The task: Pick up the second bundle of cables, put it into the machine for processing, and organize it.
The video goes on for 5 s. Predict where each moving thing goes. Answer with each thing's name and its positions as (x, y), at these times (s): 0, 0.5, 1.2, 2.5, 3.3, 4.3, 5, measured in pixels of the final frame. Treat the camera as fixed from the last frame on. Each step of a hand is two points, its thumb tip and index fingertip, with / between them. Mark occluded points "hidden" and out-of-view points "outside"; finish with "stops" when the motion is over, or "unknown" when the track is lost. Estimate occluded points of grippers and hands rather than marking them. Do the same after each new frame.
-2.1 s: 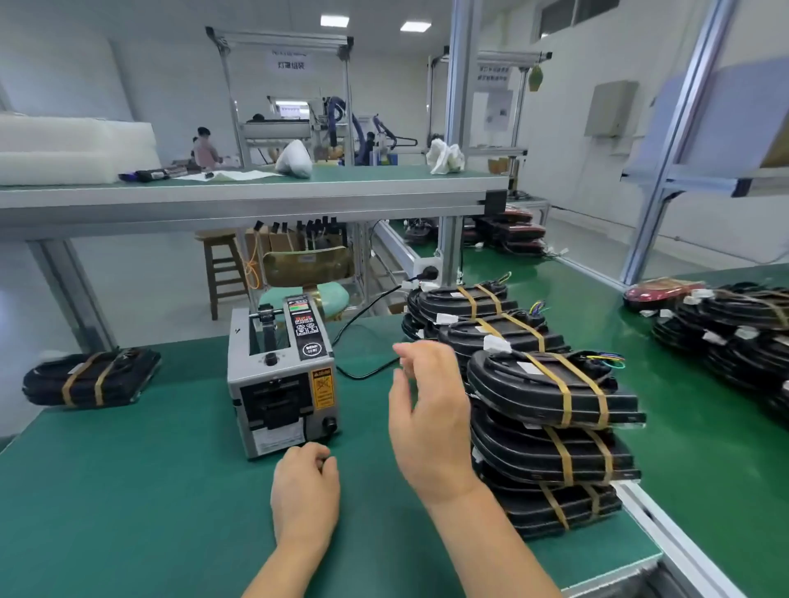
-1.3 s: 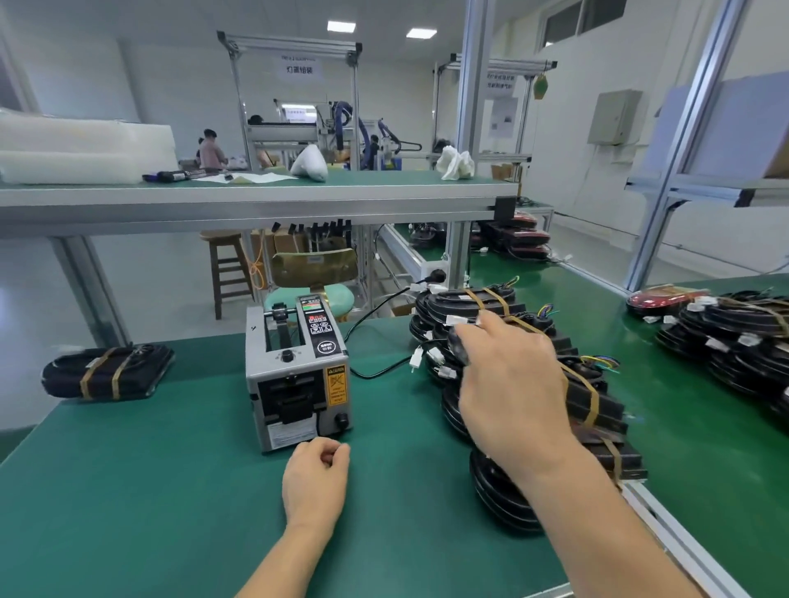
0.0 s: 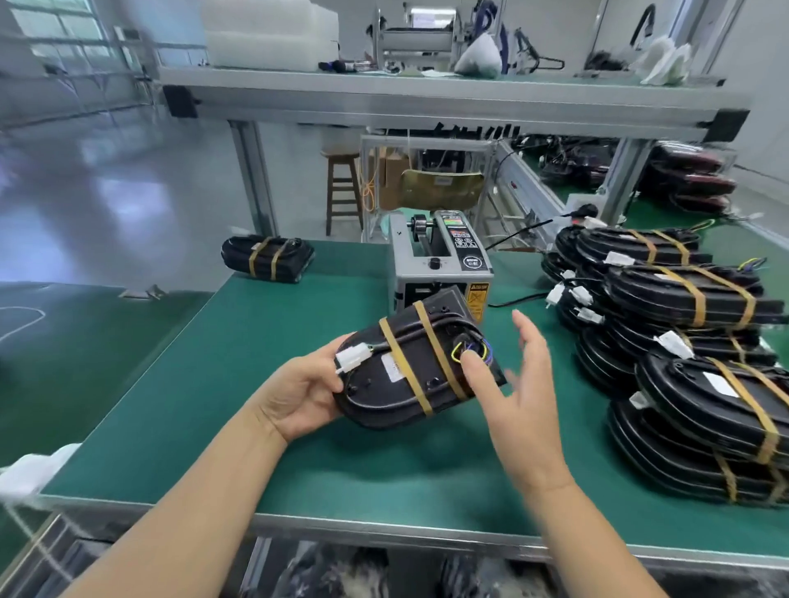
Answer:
black oval unit with rubber-banded cable: (414, 361) (384, 350) (370, 317) (413, 331) (375, 316) (376, 314) (380, 323)
small black tape piece: hidden hidden (461, 367) (461, 268) hidden hidden hidden
small black tape piece: hidden hidden hidden hidden hidden (428, 265) (385, 274)
left hand: (342, 392)/(386, 341) (360, 311)/(371, 279) (365, 291)/(361, 258) (407, 310)/(393, 290) (352, 305)/(346, 268) (367, 304)/(356, 272) (372, 306)/(381, 270)
right hand: (465, 357)/(509, 312) (400, 368)/(436, 331) (470, 351)/(470, 356) (471, 263)/(472, 254) (443, 299)/(444, 304) (432, 269)/(433, 277) (386, 269)/(379, 269)

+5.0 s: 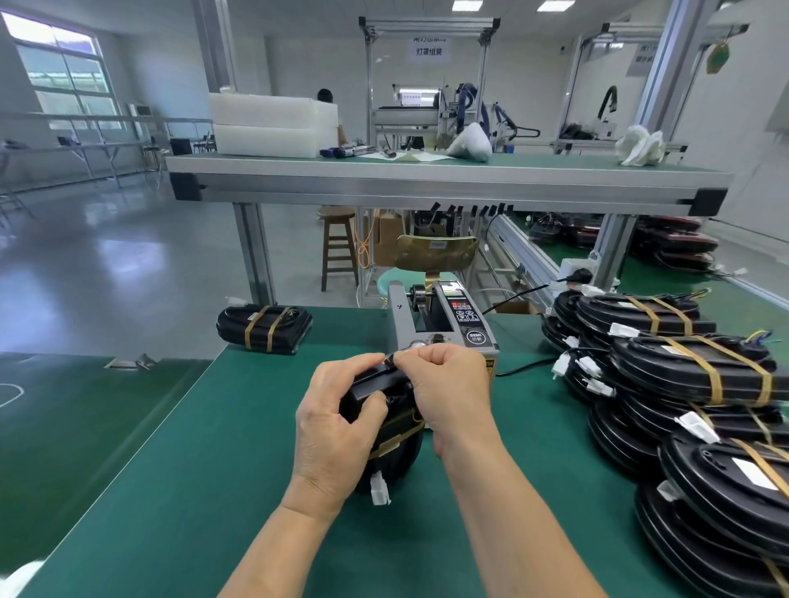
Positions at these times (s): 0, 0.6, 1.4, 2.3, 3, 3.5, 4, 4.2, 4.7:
black oval unit with rubber-banded cable: (388, 425) (394, 428) (381, 418) (389, 419) (384, 432) (388, 429) (415, 423) stops
small black tape piece: hidden hidden hidden hidden hidden (442, 367) (358, 420) (355, 423) (352, 424)
left hand: (377, 396)/(385, 357) (381, 395)/(395, 362) (372, 399)/(350, 364) (389, 433)/(382, 388) (351, 453)/(346, 408) (367, 455)/(350, 416) (367, 459)/(363, 412) (367, 459)/(363, 412) (341, 438)/(367, 405)
right hand: (391, 355)/(384, 356) (401, 361)/(402, 377) (398, 343)/(428, 354) (395, 424)/(393, 396) (445, 376)/(447, 384) (450, 371)/(448, 371) (362, 424)/(353, 430) stops

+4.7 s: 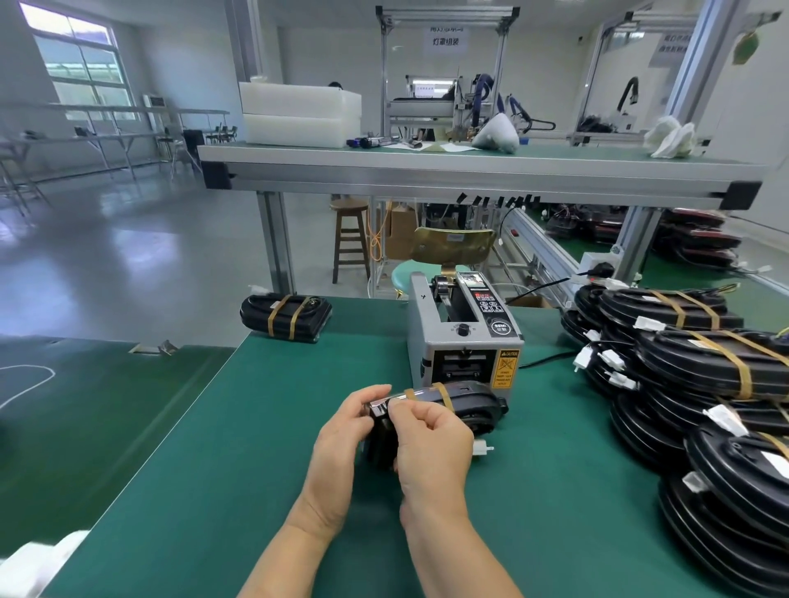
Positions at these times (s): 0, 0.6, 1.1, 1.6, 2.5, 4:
black oval unit with rubber-banded cable: (441, 409) (444, 409) (448, 412) (433, 427) (446, 417) (468, 432)
left hand: (373, 421)/(397, 390) (370, 409)/(397, 393) (380, 403)/(399, 395) (384, 398)/(398, 402) (441, 429)/(439, 377) (446, 458)/(463, 410)
right hand: (388, 409)/(384, 412) (390, 407)/(387, 413) (387, 411)/(383, 413) (494, 378)/(490, 396) (472, 366)/(471, 376) (489, 413)/(483, 414)

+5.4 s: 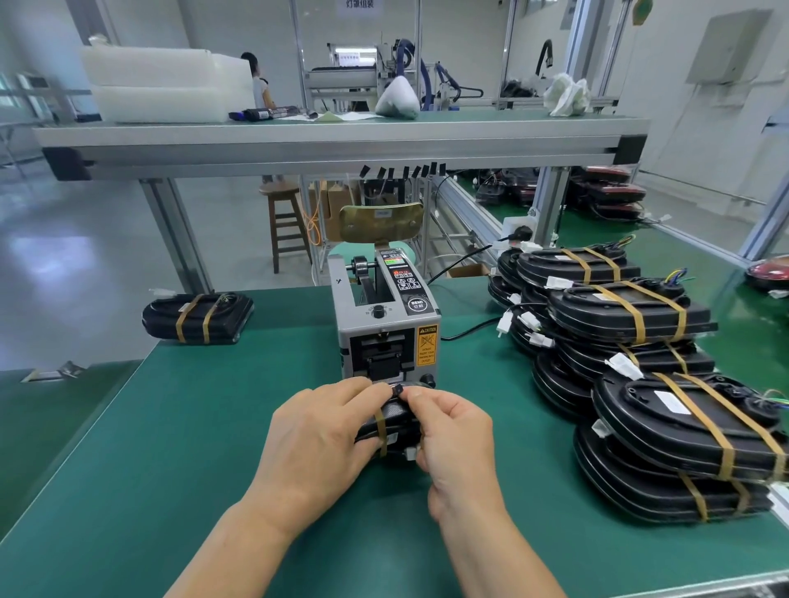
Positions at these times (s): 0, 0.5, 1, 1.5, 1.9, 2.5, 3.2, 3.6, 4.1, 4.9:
black oval unit with rubber-banded cable: (388, 425) (389, 424) (390, 424) (394, 426) (384, 411) (344, 417) (341, 420) (348, 412) (360, 415) (356, 416)
small black tape piece: hidden hidden hidden hidden hidden hidden hidden (387, 356) (364, 386) (360, 386)
left hand: (375, 452)/(391, 391) (377, 455)/(392, 389) (372, 453)/(389, 396) (376, 457)/(389, 399) (368, 450)/(363, 384) (333, 449)/(335, 391) (326, 450)/(331, 385) (338, 439)/(329, 375) (345, 435)/(353, 379) (345, 434)/(357, 382)
right hand: (400, 391)/(390, 394) (403, 392)/(392, 394) (403, 392)/(392, 393) (397, 373)/(423, 389) (425, 372)/(414, 383) (402, 363)/(398, 364) (392, 352)/(391, 359) (392, 357)/(389, 368) (370, 385)/(369, 402) (364, 383)/(362, 392)

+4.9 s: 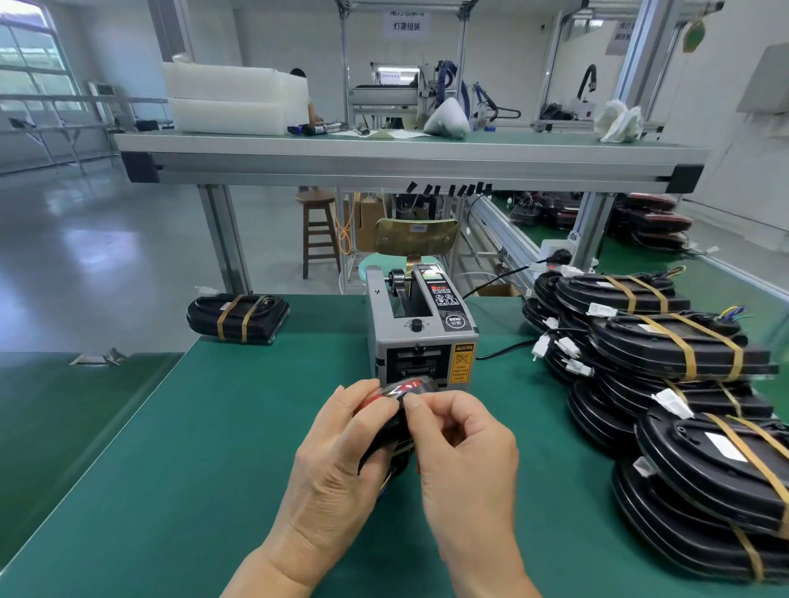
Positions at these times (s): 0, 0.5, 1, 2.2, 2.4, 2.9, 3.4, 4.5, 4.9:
black oval unit with rubber-banded cable: (396, 428) (396, 429) (402, 425) (398, 420) (388, 426) (392, 426) (381, 420) (362, 430) (379, 434)
left hand: (381, 445)/(399, 394) (388, 445)/(396, 394) (385, 447)/(407, 396) (379, 438)/(397, 387) (379, 443)/(380, 383) (371, 434)/(397, 380) (374, 451)/(354, 378) (332, 464)/(327, 412) (355, 455)/(354, 419)
right hand: (406, 395)/(404, 404) (404, 399)/(404, 410) (421, 396)/(414, 395) (411, 371)/(433, 385) (393, 379)/(429, 392) (417, 460)/(401, 397) (401, 441)/(413, 399) (423, 362)/(426, 363) (403, 384)/(400, 392)

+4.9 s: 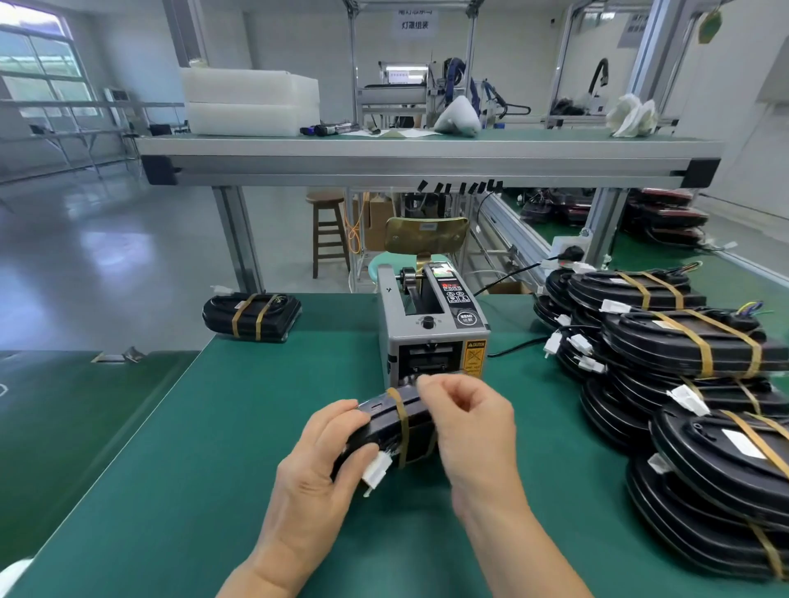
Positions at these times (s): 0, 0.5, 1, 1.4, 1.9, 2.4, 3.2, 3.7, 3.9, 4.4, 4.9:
black oval unit with rubber-banded cable: (392, 429) (396, 431) (396, 432) (398, 431) (412, 426) (392, 427) (363, 433) (395, 418) stops
small black tape piece: (413, 381) (394, 406) (391, 414) hidden hidden hidden hidden hidden hidden hidden hidden
small black tape piece: hidden hidden hidden hidden hidden hidden hidden (421, 380) (413, 388) stops
left hand: (369, 449)/(368, 414) (384, 451)/(385, 407) (383, 455)/(385, 409) (385, 455)/(390, 417) (379, 455)/(388, 417) (346, 456)/(377, 416) (321, 475)/(346, 391) (386, 423)/(400, 379) (381, 427)/(405, 384) stops
right hand: (416, 380)/(413, 388) (402, 405)/(399, 419) (397, 411)/(392, 413) (402, 413)/(399, 428) (454, 382)/(460, 393) (439, 369)/(439, 372) (438, 372)/(444, 384) (422, 380)/(422, 390) (419, 390)/(412, 394) (416, 393)/(409, 399) (418, 390)/(410, 405)

